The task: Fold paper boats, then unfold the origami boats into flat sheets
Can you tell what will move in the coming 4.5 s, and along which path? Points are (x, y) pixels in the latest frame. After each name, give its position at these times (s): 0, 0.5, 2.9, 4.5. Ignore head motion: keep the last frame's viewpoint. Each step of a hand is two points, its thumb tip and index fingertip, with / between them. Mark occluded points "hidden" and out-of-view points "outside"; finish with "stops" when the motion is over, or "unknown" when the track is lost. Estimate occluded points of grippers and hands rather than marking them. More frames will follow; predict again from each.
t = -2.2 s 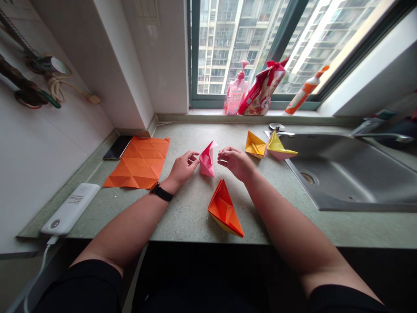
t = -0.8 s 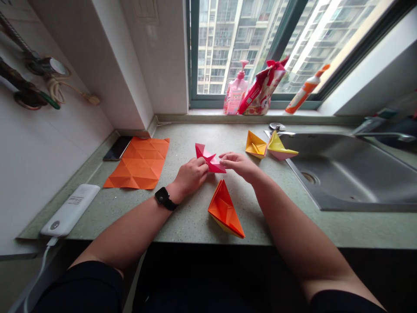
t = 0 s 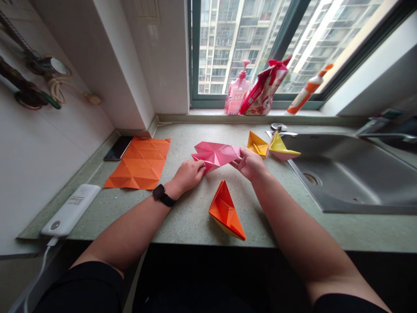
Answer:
pink origami paper: (216, 155) (220, 158) (204, 158) (212, 146)
left hand: (204, 170)/(205, 172) (199, 162)/(200, 153) (196, 149)/(200, 153) unknown
right hand: (236, 146)/(239, 151) (237, 145)/(235, 149) (212, 158)/(210, 156) (238, 144)/(239, 144)

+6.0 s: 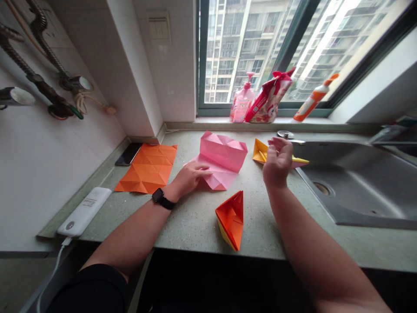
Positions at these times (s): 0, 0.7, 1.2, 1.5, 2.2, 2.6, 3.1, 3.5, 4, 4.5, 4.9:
pink origami paper: (220, 161) (213, 161) (212, 163) (213, 165) (214, 166) (215, 169) (213, 165) (213, 165) (214, 164) (214, 164) (195, 154)
left hand: (202, 176)/(214, 175) (213, 182)/(208, 169) (220, 196)/(209, 170) stops
right hand: (267, 148)/(266, 142) (219, 181)/(215, 174) (216, 173)/(210, 167) (207, 170)/(203, 161) (207, 158)/(203, 151) (211, 149)/(214, 142) (218, 169)/(219, 158) (221, 165)/(225, 156) (220, 172)/(220, 163) (218, 175)/(220, 163) (219, 172)/(219, 158)

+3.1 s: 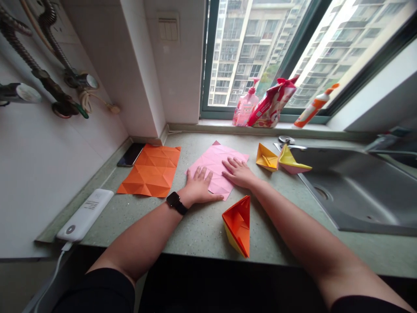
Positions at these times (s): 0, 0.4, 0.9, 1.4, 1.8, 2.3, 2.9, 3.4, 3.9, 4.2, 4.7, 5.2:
pink origami paper: (218, 169) (217, 168) (218, 168) (218, 167) (201, 157) (153, 168) (158, 169) (156, 169) stops
orange origami paper: (238, 223) (238, 223) (238, 223) (238, 223) (238, 223) (238, 223) (238, 223) (238, 223) (238, 223) (238, 223) (240, 221) (236, 212)
nested orange and yellow paper boats: (231, 237) (231, 237) (231, 237) (231, 237) (231, 237) (231, 237) (231, 237) (231, 237) (231, 237) (231, 237) (231, 237) (234, 229)
left hand: (225, 199)/(213, 174) (205, 182)/(199, 174) (196, 167)/(190, 165) (196, 168)/(193, 166) (177, 160)/(171, 160) (135, 179)/(127, 176) (155, 170)/(153, 160) (166, 177)/(163, 166) (165, 175)/(163, 165) (202, 178)/(198, 179) (236, 211)/(231, 209) (230, 199)/(232, 205)
right hand: (222, 172)/(222, 161) (224, 168)/(228, 159) (224, 176)/(223, 166) (222, 178)/(223, 166) (223, 176)/(223, 161) (225, 176)/(224, 162) (225, 177)/(224, 162) (225, 177)/(224, 163) (226, 175)/(224, 161) (231, 166)/(226, 162) (229, 168)/(224, 168) (229, 169)/(225, 170)

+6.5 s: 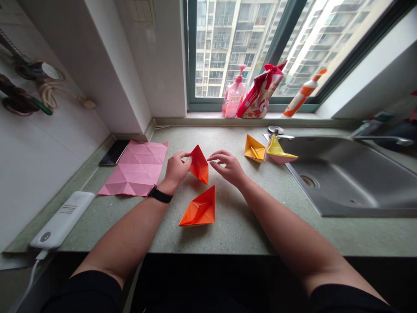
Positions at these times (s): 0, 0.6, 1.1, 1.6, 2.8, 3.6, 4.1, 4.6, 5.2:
orange origami paper: (199, 164) (209, 168) (211, 163) (201, 154) (208, 162) (208, 150) (205, 148) (203, 151) (214, 146)
left hand: (190, 158)/(192, 155) (199, 163)/(203, 160) (202, 163)/(203, 169) (194, 155)/(195, 160) (194, 153)/(194, 154) (189, 149)/(196, 151) (198, 156)/(200, 152) (202, 163)/(204, 159) (190, 155)/(189, 154)
right hand: (208, 162)/(206, 163) (208, 156)/(210, 159) (226, 147)/(223, 151) (208, 157)/(216, 152) (215, 155)/(212, 154) (222, 148)/(220, 148) (221, 149)/(220, 148) (219, 150)/(217, 149) (240, 142)/(239, 143)

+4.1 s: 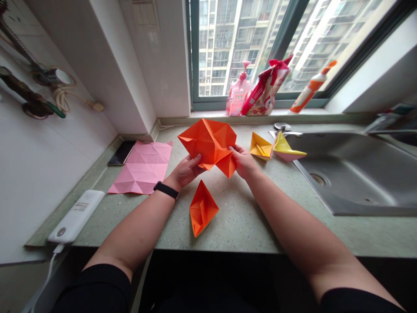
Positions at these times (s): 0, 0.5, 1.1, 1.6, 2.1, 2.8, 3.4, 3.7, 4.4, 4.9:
orange origami paper: (210, 146) (208, 149) (219, 145) (212, 147) (216, 149) (215, 160) (214, 160) stops
left hand: (203, 154)/(205, 151) (207, 161)/(209, 157) (196, 154)/(194, 153) (193, 149)/(189, 149) (185, 153)/(189, 150) (201, 174)/(202, 166) (199, 185)/(191, 160) stops
right hand: (226, 147)/(225, 146) (224, 148)/(222, 147) (245, 139)/(244, 140) (239, 142)/(238, 143) unknown

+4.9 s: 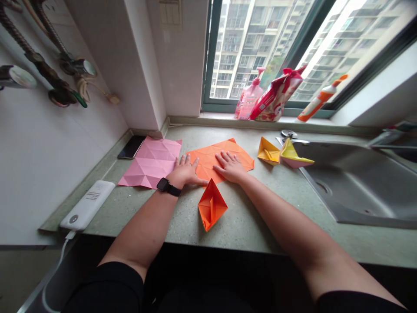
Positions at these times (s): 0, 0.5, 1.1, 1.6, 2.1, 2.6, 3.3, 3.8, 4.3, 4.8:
orange origami paper: (218, 161) (218, 161) (219, 161) (218, 162) (218, 161) (219, 161) (212, 151) (160, 148) (151, 160) (152, 162)
right hand: (213, 168)/(215, 157) (233, 161)/(241, 153) (216, 161)/(220, 151) (227, 156)/(228, 148) (216, 166)/(216, 156) (217, 165)/(214, 156) (216, 160)/(210, 154) (227, 154)/(225, 144) (225, 157)/(224, 147) (224, 158)/(223, 147)

